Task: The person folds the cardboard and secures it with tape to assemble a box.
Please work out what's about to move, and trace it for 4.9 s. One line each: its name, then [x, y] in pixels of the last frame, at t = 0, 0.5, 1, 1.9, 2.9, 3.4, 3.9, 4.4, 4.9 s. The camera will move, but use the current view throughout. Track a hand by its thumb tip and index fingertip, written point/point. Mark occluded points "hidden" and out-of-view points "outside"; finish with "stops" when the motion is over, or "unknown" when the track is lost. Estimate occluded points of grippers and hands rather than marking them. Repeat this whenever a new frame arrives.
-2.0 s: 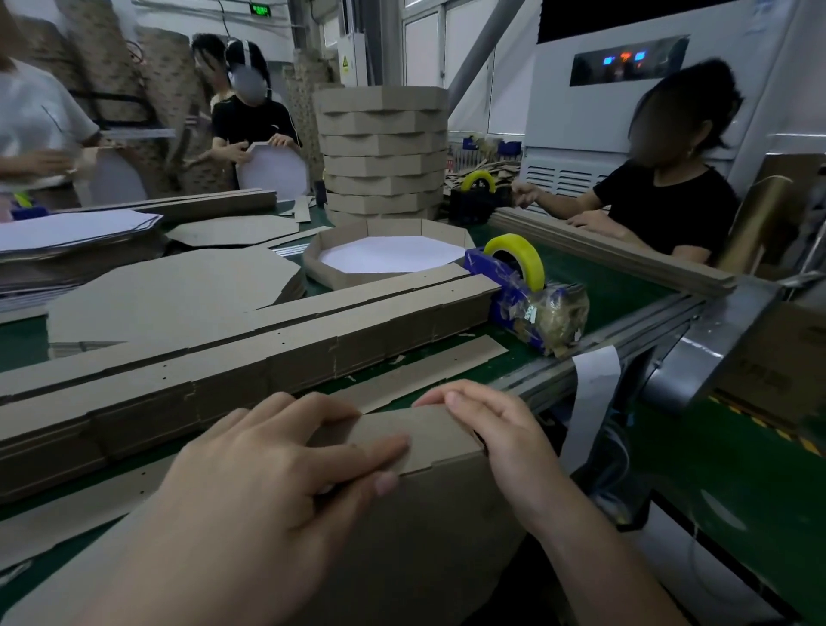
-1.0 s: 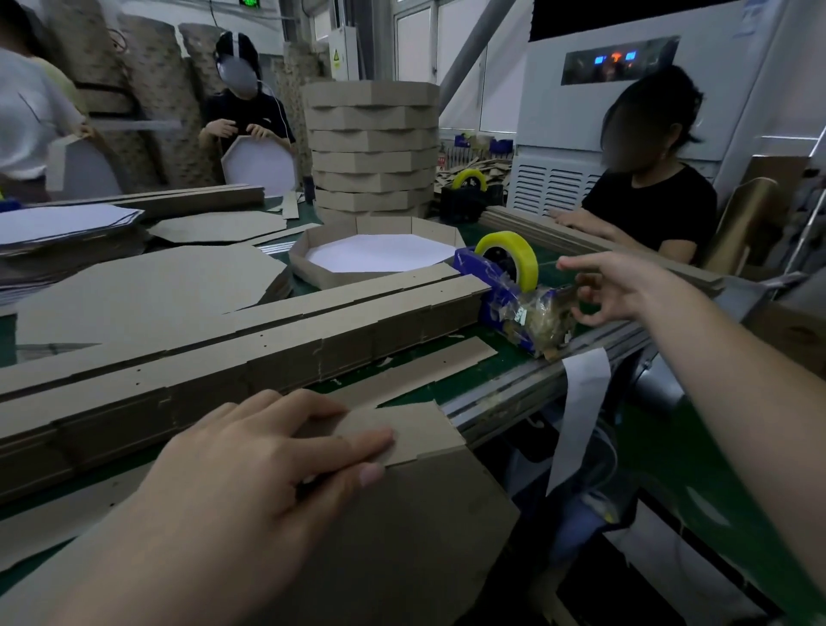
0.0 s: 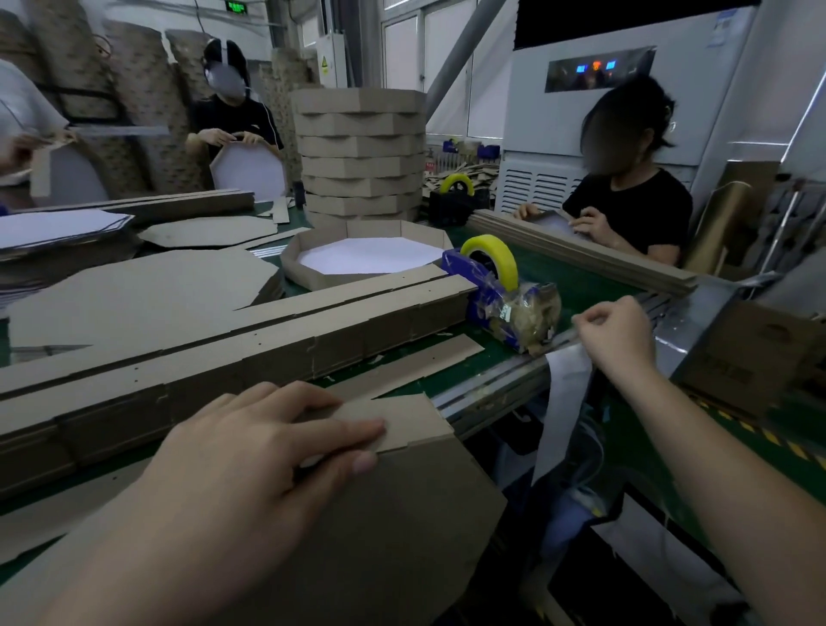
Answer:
octagonal cardboard tray: [342, 527] [320, 554] [311, 561] [325, 541] [338, 516] [333, 509] [335, 511] [341, 536] [329, 556]
piece of clear tape: [569, 323] [378, 453] [373, 463] hidden hidden hidden hidden hidden hidden
piece of clear tape: hidden hidden hidden hidden hidden [525, 268] [555, 304] [501, 354] [396, 423]
left hand: [373, 451]/[392, 437] [358, 504]/[361, 454] [346, 498]/[366, 443] [360, 461]/[342, 451] [359, 492]/[360, 432] [350, 499]/[354, 433] [352, 495]/[353, 433] [394, 459]/[385, 445] [376, 508]/[347, 482]
right hand: [576, 314]/[578, 325] [366, 461]/[371, 477] [374, 470]/[356, 505] [525, 345]/[507, 380] [508, 282]/[537, 284] [529, 270]/[526, 278] [567, 303]/[579, 308] [501, 345]/[503, 358] [395, 425]/[408, 452]

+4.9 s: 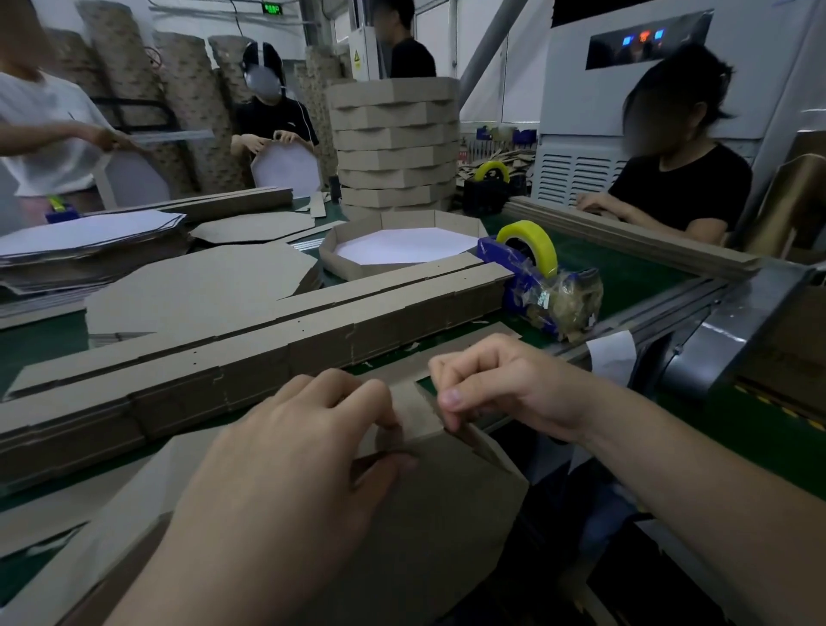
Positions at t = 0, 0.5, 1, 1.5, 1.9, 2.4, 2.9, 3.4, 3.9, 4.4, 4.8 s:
octagonal cardboard tray: [374, 523] [379, 526] [389, 517] [385, 513] [391, 508] [395, 503] [408, 495] [418, 468] [420, 458] stops
piece of clear tape: [435, 403] [429, 413] [444, 431] hidden hidden hidden hidden hidden hidden hidden hidden
piece of clear tape: hidden hidden hidden hidden hidden hidden hidden hidden hidden [569, 255] [597, 273]
left hand: [418, 481]/[390, 456] [404, 482]/[422, 444] [407, 476]/[420, 450] [421, 477]/[401, 449] [426, 495]/[421, 432] [429, 479]/[421, 407] [449, 462]/[463, 405] [445, 430]/[453, 402] [444, 426]/[452, 395] [446, 407]/[448, 390] [450, 399]/[449, 388]
right hand: [434, 405]/[447, 431] [435, 412]/[454, 436] [452, 441]/[506, 463] [417, 406]/[422, 411] [439, 431]/[404, 429] [443, 417]/[382, 392] [437, 421]/[388, 383] [586, 248]/[590, 258] [568, 274]/[577, 276] [576, 259]/[581, 260] [602, 270]/[597, 277]

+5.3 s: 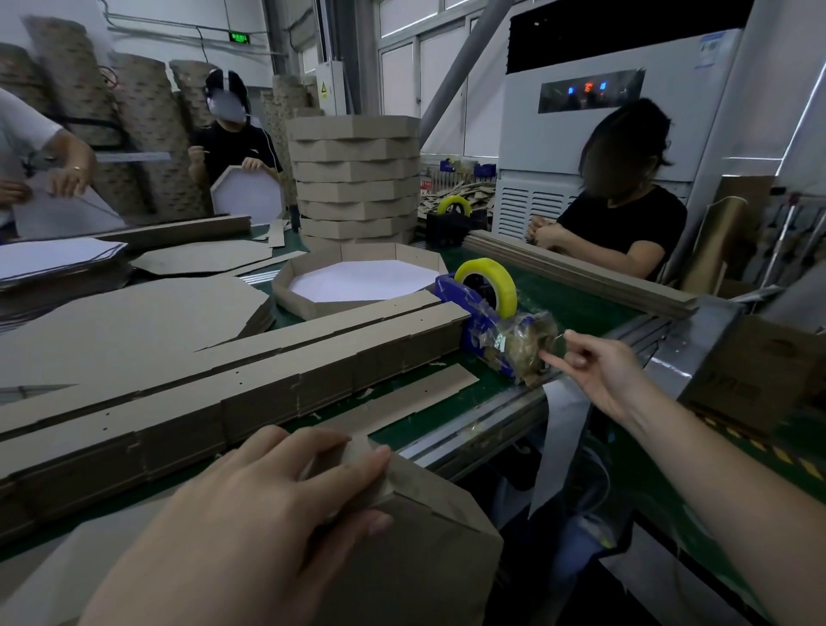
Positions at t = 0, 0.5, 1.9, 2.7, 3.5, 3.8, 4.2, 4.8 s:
octagonal cardboard tray: [361, 558] [320, 579] [309, 616] outside outside outside outside hidden
piece of clear tape: [555, 338] [540, 351] [378, 481] [340, 473] [320, 474] hidden hidden hidden
left hand: [386, 513]/[399, 470] [408, 533]/[345, 488] [390, 563]/[362, 501] [379, 575]/[282, 526] [375, 576]/[276, 527] [351, 554]/[278, 501] outside/[217, 532] unknown
right hand: [560, 336]/[557, 341] [538, 345]/[538, 350] [379, 479]/[386, 477] [336, 460]/[319, 448] [306, 463]/[318, 500] [298, 470]/[281, 485] [330, 564]/[309, 454] unknown

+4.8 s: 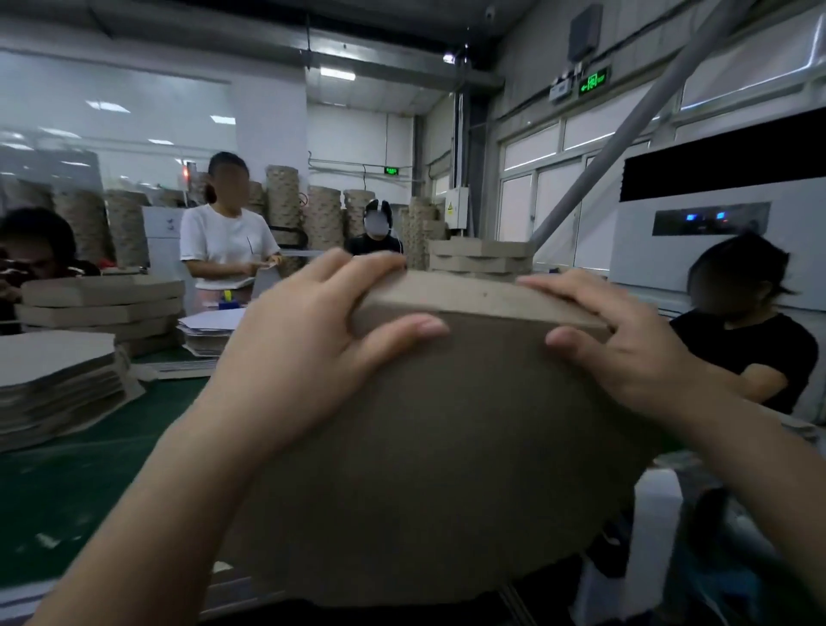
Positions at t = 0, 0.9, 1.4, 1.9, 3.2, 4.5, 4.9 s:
octagonal cardboard tray: [432, 439] [460, 294] [475, 340] [474, 346] stops
octagonal cardboard panel: [321, 369] [321, 369] [321, 369] [321, 369] [332, 350] [356, 475] [388, 528]
left hand: [444, 324]/[413, 257] [383, 302]/[393, 259] [342, 359]/[346, 338] [341, 368]/[343, 360] [320, 374]/[328, 350] [278, 362]/[277, 362] [386, 424]/[390, 423]
right hand: [548, 330]/[516, 272] [474, 311]/[471, 270] [474, 367]/[466, 337] [450, 371]/[458, 357] [350, 374]/[357, 372] [416, 443]/[451, 385] [390, 439]/[392, 414]

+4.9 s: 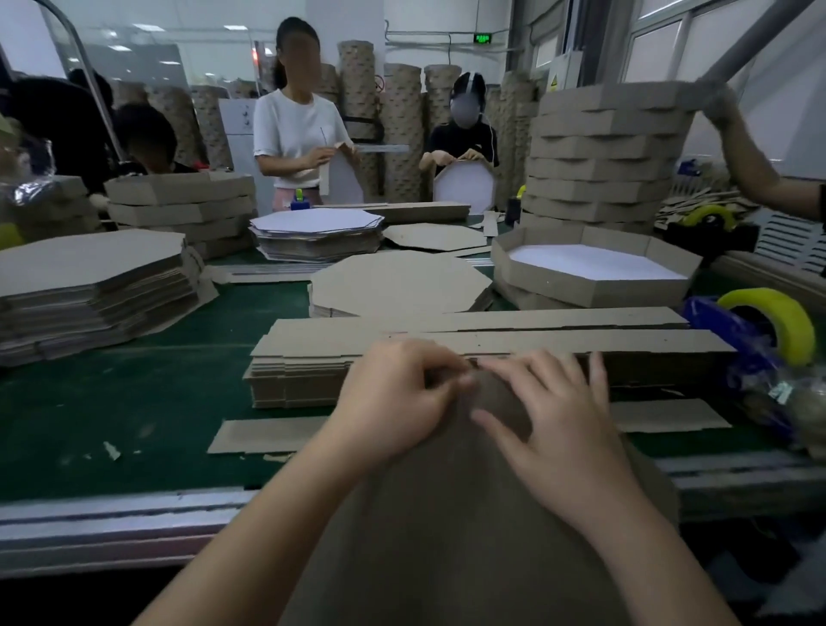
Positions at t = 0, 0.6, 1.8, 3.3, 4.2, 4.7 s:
octagonal cardboard panel: [471, 529] [482, 506] [469, 475] [500, 553] [510, 537] [530, 538]
long creased cardboard strip: [497, 342] [494, 342] [497, 310] [556, 371] [545, 377] [550, 417]
left hand: [472, 376]/[477, 374] [402, 356]/[397, 334] [445, 324]/[445, 293] [463, 393]/[492, 359] [444, 435]/[443, 426] [516, 466]/[454, 410]
right hand: [478, 399]/[481, 360] [506, 383]/[493, 383] [565, 278]/[529, 279] [680, 411]/[636, 489] [555, 384]/[561, 363] [579, 436]/[562, 389]

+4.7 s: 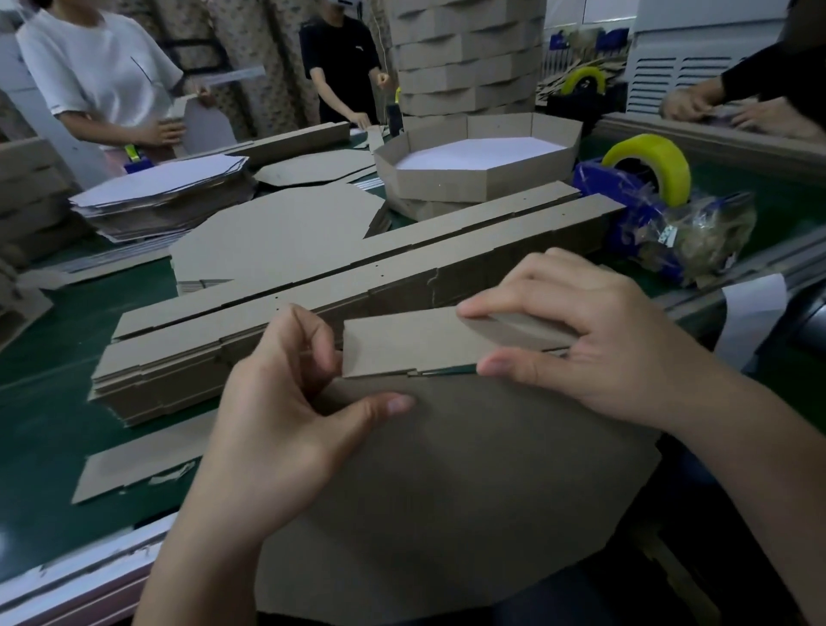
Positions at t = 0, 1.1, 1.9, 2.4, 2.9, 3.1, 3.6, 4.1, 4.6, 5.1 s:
octagonal cardboard panel: [445, 490] [418, 493] [476, 458] [493, 444] [493, 435] [488, 432] [491, 429] [498, 427] [488, 439] [454, 460]
long creased cardboard strip: [445, 339] [419, 355] [492, 342] [531, 329] [532, 328] [529, 326] [528, 326] [535, 325] [530, 329] [505, 324]
piece of clear tape: hidden hidden hidden hidden [704, 175] [724, 182] [745, 218] [747, 252] [688, 237] [501, 334]
left hand: [416, 411]/[328, 369] [390, 422]/[343, 337] [467, 370]/[486, 358] [506, 339]/[521, 332] [506, 337]/[518, 330] [501, 333]/[512, 332] [499, 334]/[514, 328] [506, 331]/[516, 328] [502, 338]/[516, 331] [496, 354]/[505, 337]
right hand: [481, 351]/[458, 301] [460, 386]/[424, 307] [497, 371]/[472, 294] [716, 174]/[711, 204] [709, 181]/[715, 188] [727, 183]/[740, 184] [762, 208]/[802, 219] [748, 250]/[746, 266] [694, 241]/[701, 251] [498, 351]/[493, 357]

